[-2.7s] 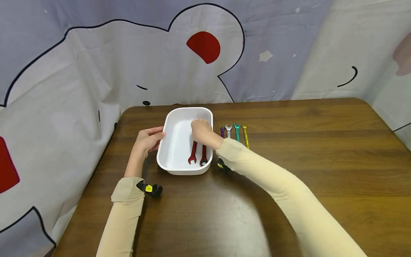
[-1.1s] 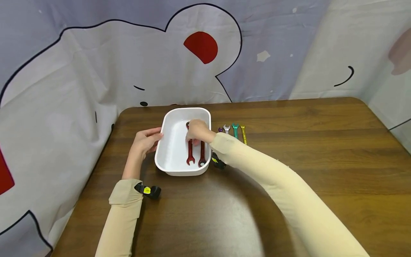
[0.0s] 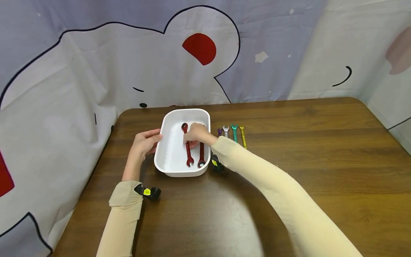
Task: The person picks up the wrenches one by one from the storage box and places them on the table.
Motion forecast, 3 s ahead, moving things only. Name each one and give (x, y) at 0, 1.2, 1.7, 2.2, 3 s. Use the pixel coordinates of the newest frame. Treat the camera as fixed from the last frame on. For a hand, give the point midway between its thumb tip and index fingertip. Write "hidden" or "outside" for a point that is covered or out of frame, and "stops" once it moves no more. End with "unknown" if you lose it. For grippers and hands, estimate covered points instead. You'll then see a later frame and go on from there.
red wrench: (187, 145) (181, 138) (180, 138) (182, 140) (187, 139)
right hand: (186, 141) (177, 134) (176, 134) (177, 135) (183, 133)

